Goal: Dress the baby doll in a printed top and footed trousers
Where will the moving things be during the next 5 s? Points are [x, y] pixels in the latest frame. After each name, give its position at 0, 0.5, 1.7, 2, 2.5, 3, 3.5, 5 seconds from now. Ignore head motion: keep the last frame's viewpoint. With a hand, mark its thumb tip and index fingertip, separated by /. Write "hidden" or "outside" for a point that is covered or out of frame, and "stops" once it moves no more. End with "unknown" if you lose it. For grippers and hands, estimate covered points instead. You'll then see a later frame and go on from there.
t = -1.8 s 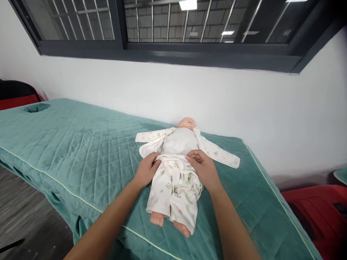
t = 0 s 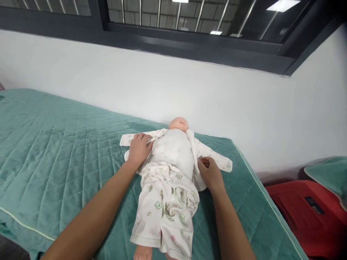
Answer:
white printed baby top: [200, 150] [198, 151] [205, 163] [206, 163] [204, 154] stops
left hand: [152, 140]/[151, 137] [147, 129]/[146, 131] [139, 135]/[136, 135] [139, 135]/[136, 135] [148, 135]/[149, 134] [166, 153]/[164, 154] [162, 167]/[166, 164] [157, 161]/[154, 161]
right hand: [199, 159]/[201, 159] [196, 158]/[196, 160] [225, 167]/[227, 168] [227, 170]/[229, 169] [196, 161]/[195, 161] [183, 168]/[188, 173] [182, 169]/[186, 175] [190, 170]/[192, 173]

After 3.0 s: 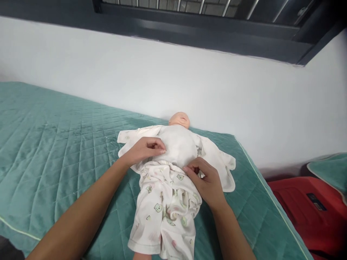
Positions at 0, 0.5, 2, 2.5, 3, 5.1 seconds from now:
left hand: [166, 152]/[164, 152] [162, 167]/[166, 163] [157, 160]/[153, 159] [147, 172]/[149, 164] [147, 169]/[148, 164] [154, 161]/[158, 160]
right hand: [185, 168]/[189, 173] [183, 169]/[188, 174] [192, 169]/[193, 172] [190, 175]/[195, 178] [193, 165]/[197, 168] [190, 174]/[188, 162]

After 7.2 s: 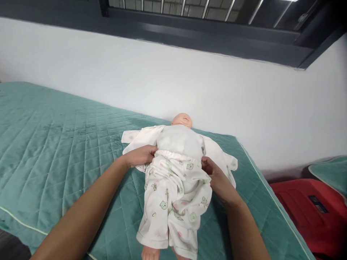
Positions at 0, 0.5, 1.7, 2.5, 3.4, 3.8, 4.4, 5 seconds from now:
white printed baby trousers: [174, 198] [174, 198] [173, 197] [174, 197] [174, 196] [173, 197] [173, 199] [171, 190]
baby doll: [179, 142] [179, 142] [179, 141] [179, 141] [179, 141] [178, 133] stops
left hand: [159, 162]/[162, 163] [156, 160]/[161, 161] [161, 159]/[171, 154] [159, 158]/[167, 156] [157, 156]/[162, 156] [162, 150]/[161, 149] [167, 158]/[164, 156] [164, 137]/[159, 139]
right hand: [194, 175]/[201, 166] [197, 168]/[198, 165] [196, 167]/[197, 166] [197, 167]/[196, 162] [197, 164]/[194, 160] [196, 164]/[200, 158] [193, 166]/[196, 163] [189, 142]/[193, 147]

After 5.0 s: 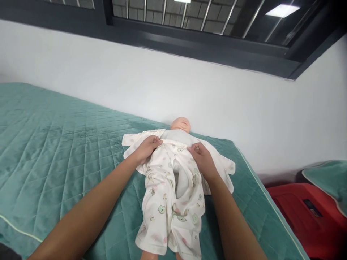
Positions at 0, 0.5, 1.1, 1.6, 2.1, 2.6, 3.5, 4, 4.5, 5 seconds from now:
left hand: [164, 140]/[160, 143] [161, 145]/[159, 148] [158, 155]/[161, 153] [156, 150]/[156, 149] [157, 154]/[160, 155] [158, 154]/[162, 156] [158, 152]/[160, 154] [166, 152]/[170, 146] [163, 156]/[169, 149] [168, 151]/[171, 149]
right hand: [188, 146]/[192, 150] [196, 151]/[199, 154] [197, 160]/[198, 160] [196, 160]/[197, 161] [195, 164]/[194, 161] [198, 162]/[199, 167] [196, 161]/[195, 163] [196, 159]/[192, 157] [197, 157]/[197, 161] [198, 159]/[197, 160]

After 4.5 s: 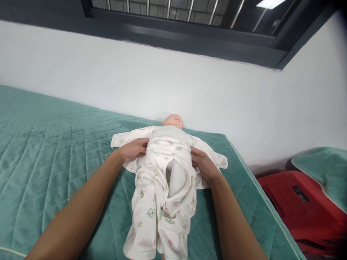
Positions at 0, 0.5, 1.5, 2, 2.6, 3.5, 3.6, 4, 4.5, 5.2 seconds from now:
left hand: [152, 154]/[159, 146] [157, 148]/[161, 147] [153, 137]/[151, 137] [157, 144]/[159, 142] [159, 149]/[160, 146] [160, 149]/[159, 147] [161, 148]/[158, 147] [160, 132]/[157, 135] [160, 134]/[158, 137] [160, 134]/[158, 138]
right hand: [188, 153]/[188, 157] [188, 155]/[188, 156] [190, 146]/[190, 146] [184, 148]/[185, 149] [181, 149]/[186, 156] [182, 153]/[185, 157] [183, 153]/[185, 157] [180, 137]/[185, 146] [185, 137]/[186, 145] [184, 142]/[185, 145]

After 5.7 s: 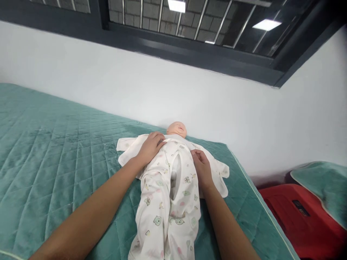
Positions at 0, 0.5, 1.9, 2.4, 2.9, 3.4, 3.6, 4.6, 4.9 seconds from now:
left hand: [166, 141]/[166, 141] [175, 142]/[168, 142] [166, 142]/[172, 138] [154, 150]/[159, 150] [156, 157]/[159, 155] unknown
right hand: [192, 151]/[191, 153] [183, 147]/[189, 153] [189, 148]/[188, 147] [193, 158]/[193, 163] [192, 159]/[192, 165] [192, 159]/[194, 166] [192, 158]/[192, 165] [191, 161]/[193, 168] [191, 167]/[192, 167]

